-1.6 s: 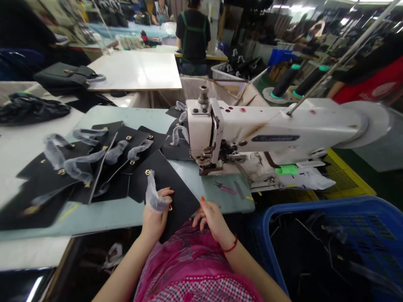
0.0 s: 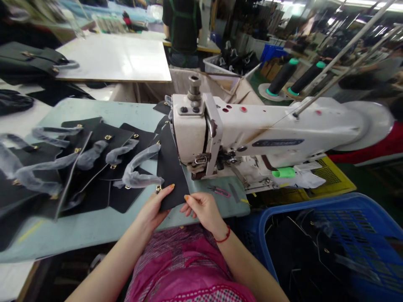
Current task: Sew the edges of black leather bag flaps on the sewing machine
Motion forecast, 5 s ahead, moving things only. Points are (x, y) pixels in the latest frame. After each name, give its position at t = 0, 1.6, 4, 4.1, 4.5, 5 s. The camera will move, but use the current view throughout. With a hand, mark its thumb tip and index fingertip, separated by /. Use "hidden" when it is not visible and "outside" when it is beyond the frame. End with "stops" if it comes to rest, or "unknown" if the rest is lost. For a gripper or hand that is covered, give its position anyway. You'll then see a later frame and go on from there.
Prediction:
black leather flap with wrapped handle: (165, 168) (173, 159) hidden (173, 168) (174, 156) (172, 154)
left hand: (175, 187)/(174, 186) (181, 168)/(180, 168) unknown
right hand: (186, 195)/(182, 210) (192, 172)/(188, 187) unknown

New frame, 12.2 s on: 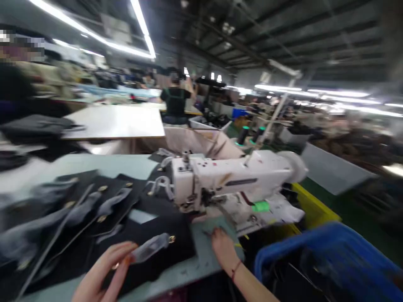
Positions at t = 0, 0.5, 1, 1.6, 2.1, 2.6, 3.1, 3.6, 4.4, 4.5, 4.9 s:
black leather flap with wrapped handle: (154, 245) (144, 251) (144, 251) (144, 251) (144, 251) (148, 246) (142, 245) (144, 244) (134, 246) stops
black leather flap with wrapped handle: (161, 186) (161, 193) (150, 171) (93, 201) (179, 152) hidden hidden hidden hidden hidden hidden
pink thread snips: (211, 236) (211, 236) (196, 248) (172, 226) (194, 233) (212, 239) stops
left hand: (118, 259)/(126, 246) (162, 204)/(161, 197) (147, 164)/(153, 165) (108, 179)/(114, 179) (154, 160)/(157, 158) unknown

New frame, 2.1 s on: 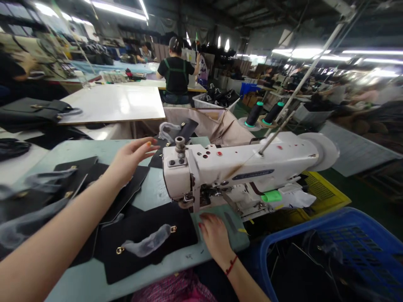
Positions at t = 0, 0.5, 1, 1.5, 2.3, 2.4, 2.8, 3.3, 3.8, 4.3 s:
black leather flap with wrapped handle: (149, 241) (149, 239) (144, 236) (144, 237) (134, 239) (134, 241) (134, 239) (137, 230) (143, 227) (140, 231)
pink thread snips: (198, 224) (218, 227) stops
right hand: (204, 223)/(200, 217) (184, 219)/(188, 231) (188, 215)/(180, 219) (185, 219)/(178, 215) (186, 214)/(189, 226) (186, 213)/(188, 226) (185, 209)/(190, 222) (186, 209)/(190, 223) (187, 234)/(190, 243) (187, 234)/(186, 242)

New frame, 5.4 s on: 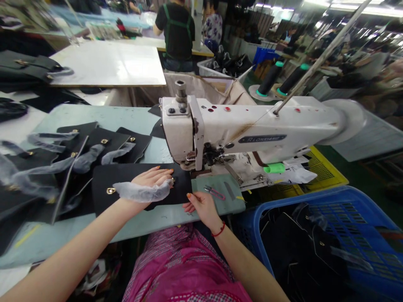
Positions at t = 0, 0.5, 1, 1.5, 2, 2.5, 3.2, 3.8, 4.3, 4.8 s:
black leather flap with wrapped handle: (142, 186) (143, 183) (150, 179) (150, 172) (147, 174) (147, 175) (146, 174) (146, 174) (144, 186) (157, 202)
left hand: (170, 185)/(171, 180) (168, 178)/(171, 174) (170, 171)/(166, 170) (169, 172)/(160, 175) (180, 176)/(181, 186) (182, 176)/(180, 185) (184, 175)/(178, 186) (183, 170)/(178, 181) (182, 171)/(182, 183) (186, 179)/(193, 185)
right hand: (188, 193)/(187, 203) (188, 186)/(187, 198) (187, 176)/(187, 188) (186, 171)/(185, 185) (185, 173)/(186, 186) (189, 173)/(184, 181) (188, 173)/(184, 181) (192, 183)/(188, 190) (192, 187)/(188, 192) (196, 183)/(192, 181)

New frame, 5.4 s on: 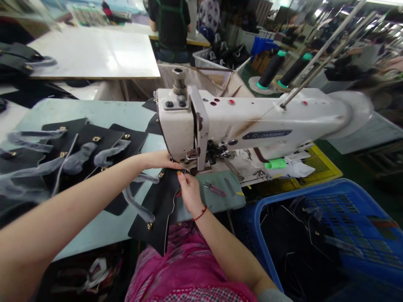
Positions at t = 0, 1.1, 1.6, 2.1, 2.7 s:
black leather flap with wrapped handle: (159, 206) (184, 210) (183, 217) stops
left hand: (182, 167)/(184, 157) (167, 197)/(166, 181) (180, 192)/(179, 188) (181, 191)/(178, 192) (182, 187)/(180, 186)
right hand: (179, 173)/(179, 185) (190, 198)/(189, 203) (191, 200)/(189, 200) (193, 199)/(192, 207) (193, 195)/(195, 205)

